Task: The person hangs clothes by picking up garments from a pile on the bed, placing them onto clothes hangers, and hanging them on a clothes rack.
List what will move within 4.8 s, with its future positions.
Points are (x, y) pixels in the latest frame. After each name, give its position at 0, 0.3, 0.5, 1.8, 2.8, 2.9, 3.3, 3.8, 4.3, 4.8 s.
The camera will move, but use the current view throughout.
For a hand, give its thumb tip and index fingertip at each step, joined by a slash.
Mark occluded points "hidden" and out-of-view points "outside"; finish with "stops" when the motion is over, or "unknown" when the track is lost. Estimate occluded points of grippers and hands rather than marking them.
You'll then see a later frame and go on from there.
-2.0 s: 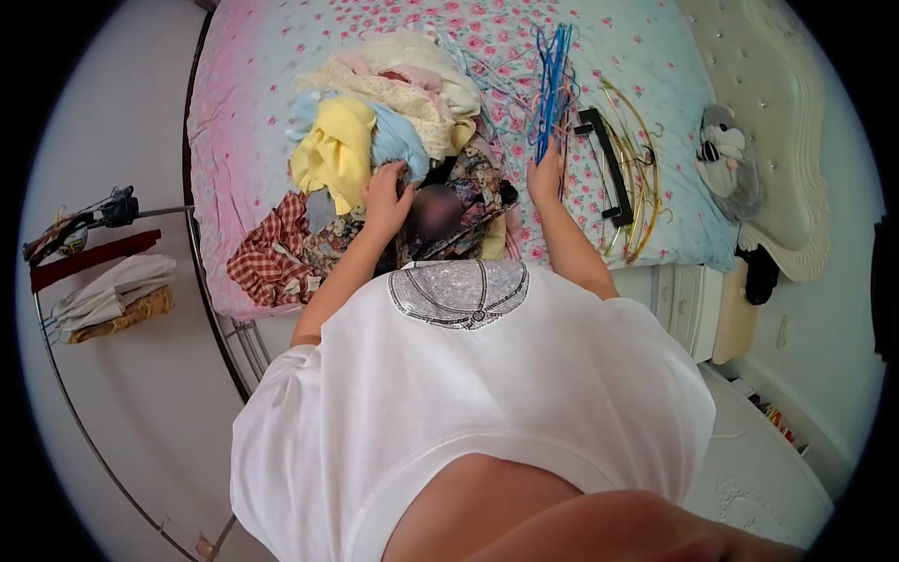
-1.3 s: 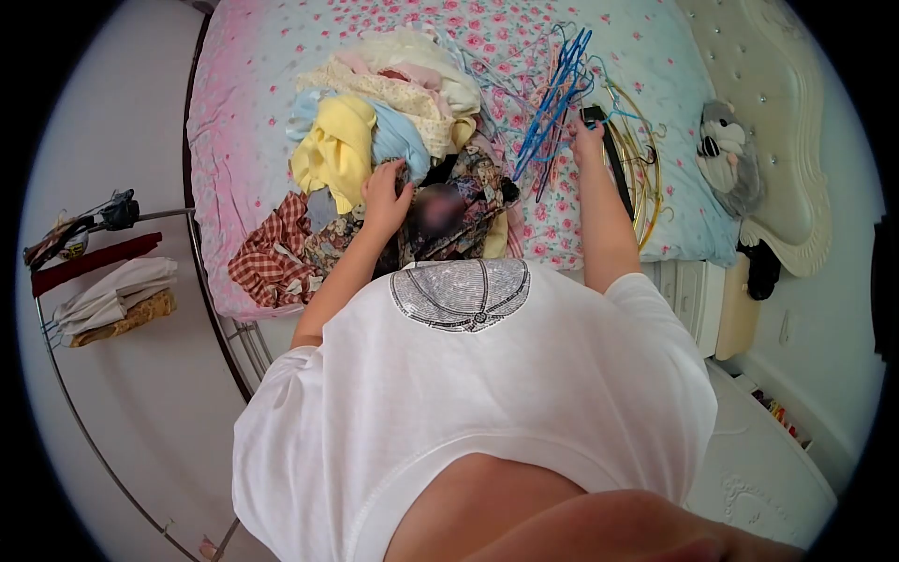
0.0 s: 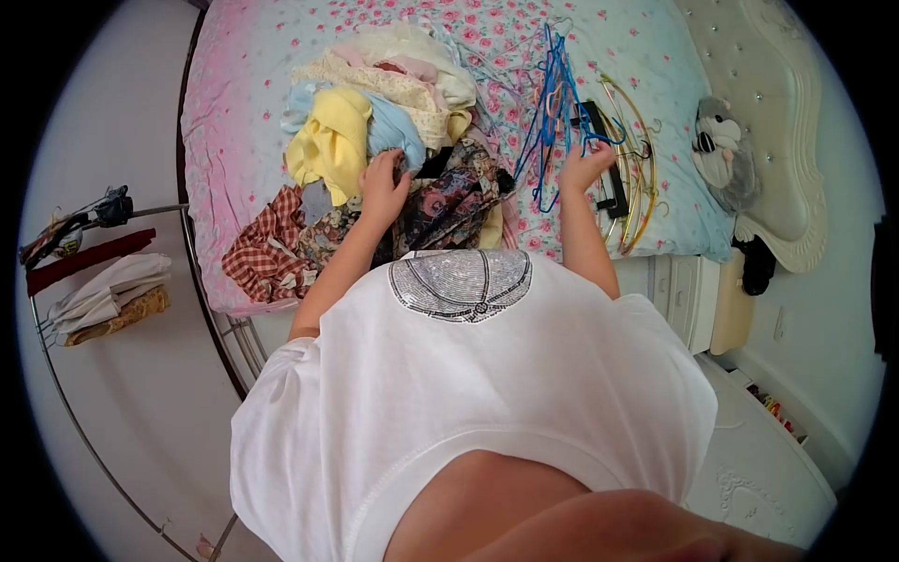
blue clothes hanger: hidden hidden hidden (511, 132) (385, 233) (377, 230) (366, 227) (373, 196) (346, 200) (304, 221)
bunch of blue hangers: (558, 112) (558, 111) (556, 109) (540, 108) stops
dark floral strappy garment: (444, 201) (444, 201) (444, 201) (427, 216) (347, 274) (334, 282) (324, 282) (322, 260) (311, 266) (311, 274)
left hand: (407, 175)/(401, 151) (406, 176)/(397, 153) (404, 179)/(396, 156) (381, 181)/(375, 177) (265, 235)/(257, 210) (256, 247)/(251, 218) (243, 236)/(239, 204) (241, 217)/(244, 190) (244, 228)/(251, 206) (240, 222)/(213, 199)
right hand: (579, 144)/(596, 142) (534, 140)/(547, 138) (545, 126)/(541, 123) (546, 158)/(536, 153) (472, 182)/(458, 193) (453, 176)/(440, 187) (408, 163)/(403, 176) (464, 147)/(451, 152) (437, 151)/(423, 154) (369, 139)/(368, 142)

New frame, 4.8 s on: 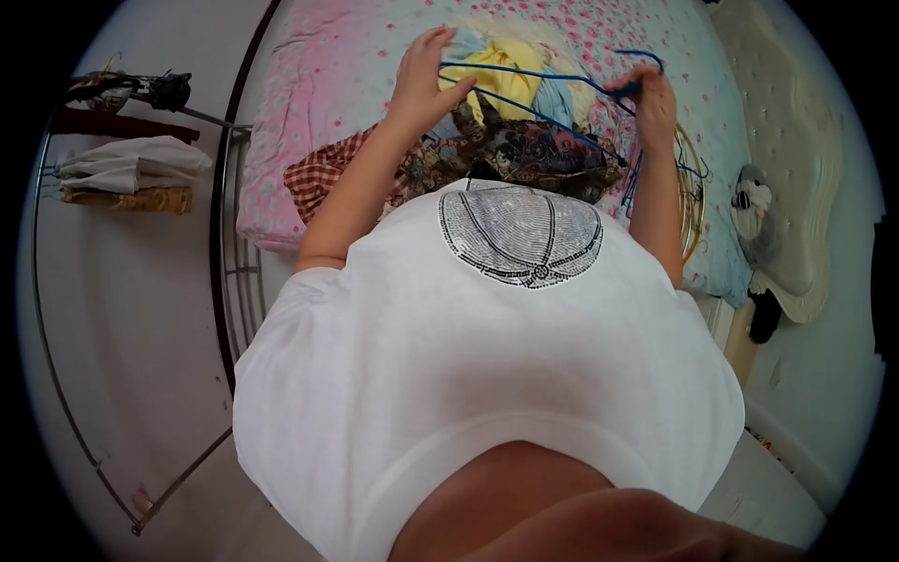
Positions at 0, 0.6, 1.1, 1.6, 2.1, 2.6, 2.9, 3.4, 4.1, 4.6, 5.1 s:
blue clothes hanger: (555, 101) (495, 37) (504, 49) (516, 67) (527, 80) (533, 81) (540, 85) (543, 91) (531, 83) (525, 83) (495, 122)
dark floral strappy garment: (517, 155) (508, 159) (512, 161) (522, 157) (518, 158) (525, 158) (527, 159) (526, 155) (521, 153) (514, 160) (477, 179)
left hand: (473, 73)/(460, 37) (412, 76)/(411, 75) (406, 85)/(408, 86) (401, 93)/(405, 92) (411, 98)/(414, 99) (417, 101)/(420, 100) (420, 103)/(424, 102) (420, 104)/(424, 104) (417, 99)/(422, 99) (411, 104)/(414, 105) (387, 140)/(392, 137)
right hand: (654, 74)/(630, 77) (622, 106)/(633, 106) (645, 109)/(653, 104) (678, 114)/(680, 107) (659, 113)/(666, 108) (651, 113)/(656, 107) (651, 113)/(658, 107) (640, 109)/(649, 99) (631, 111)/(634, 101) (622, 115)/(660, 105) (583, 131)/(616, 115)

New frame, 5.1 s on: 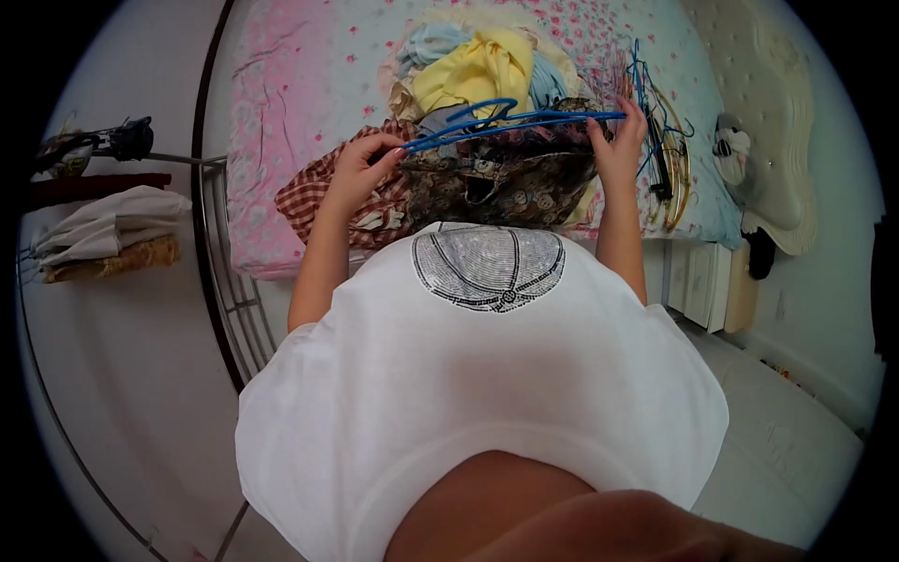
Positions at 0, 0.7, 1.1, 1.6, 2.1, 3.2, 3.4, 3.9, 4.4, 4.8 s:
blue clothes hanger: (508, 121) (468, 135) (438, 87) (192, 140) (141, 122) (155, 261) (162, 255) (137, 284) (118, 399) (116, 396)
dark floral strappy garment: (499, 180) (490, 213) (476, 215) (349, 273) (230, 346) (219, 322) (222, 310) (223, 288) (161, 350) (158, 371)
left hand: (399, 153)/(402, 149) (360, 174)/(356, 159) (352, 221)/(335, 203) (295, 253)/(273, 226) (183, 365)/(179, 366) (165, 326)/(158, 322) (167, 325)/(165, 323) (169, 344)/(172, 343) (153, 422)/(156, 420) (152, 427)/(153, 423)
right hand: (591, 119)/(618, 100) (569, 134)/(586, 137) (564, 98)/(576, 104) (331, 55)/(353, 50) (201, 86)/(220, 79) (166, 189)/(169, 177) (181, 178)/(183, 163) (217, 217)/(203, 177) (151, 322)/(150, 311) (157, 342)/(153, 334)

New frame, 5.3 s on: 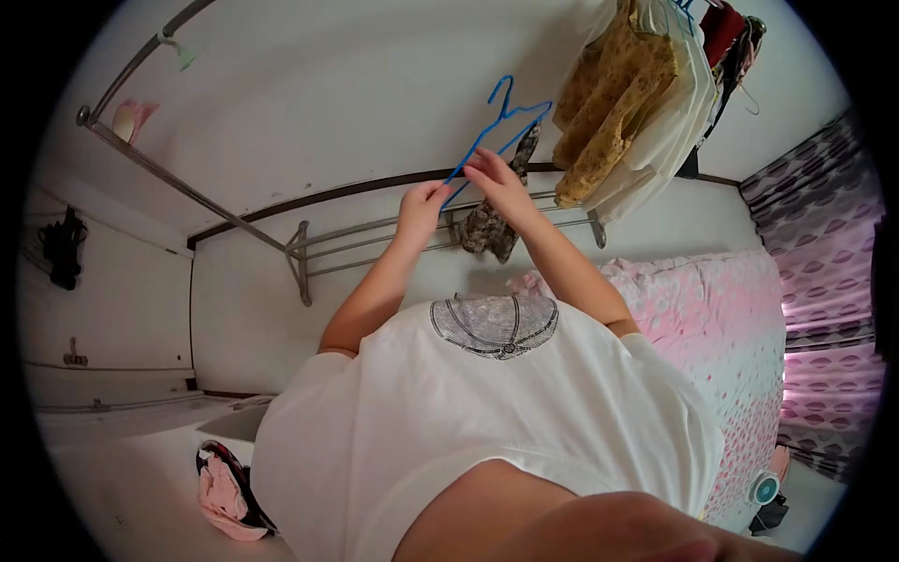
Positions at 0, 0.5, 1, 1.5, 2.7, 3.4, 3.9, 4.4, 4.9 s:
blue clothes hanger: (497, 133) (535, 99) (607, 119) (588, 112) (559, 101) (568, 96) (523, 99) (513, 137) (517, 133)
dark floral strappy garment: (492, 225) (551, 168) (515, 153) (484, 174) (478, 186) (462, 225) (463, 231) (522, 214) (533, 215)
left hand: (445, 184)/(450, 188) (519, 159)/(527, 159) (480, 99)/(475, 85) (492, 81)/(494, 49) (491, 100)/(494, 94) (483, 99)/(481, 90) (438, 113)/(435, 108) (428, 152)/(427, 148) (430, 145)/(429, 140)
right hand: (470, 169)/(477, 147) (523, 95)/(521, 100) (625, 158)/(622, 163) (624, 153)/(626, 154) (556, 167)/(575, 150) (487, 236)/(480, 227) (562, 232)/(558, 223) (618, 171)/(620, 168) (634, 172)/(634, 165)

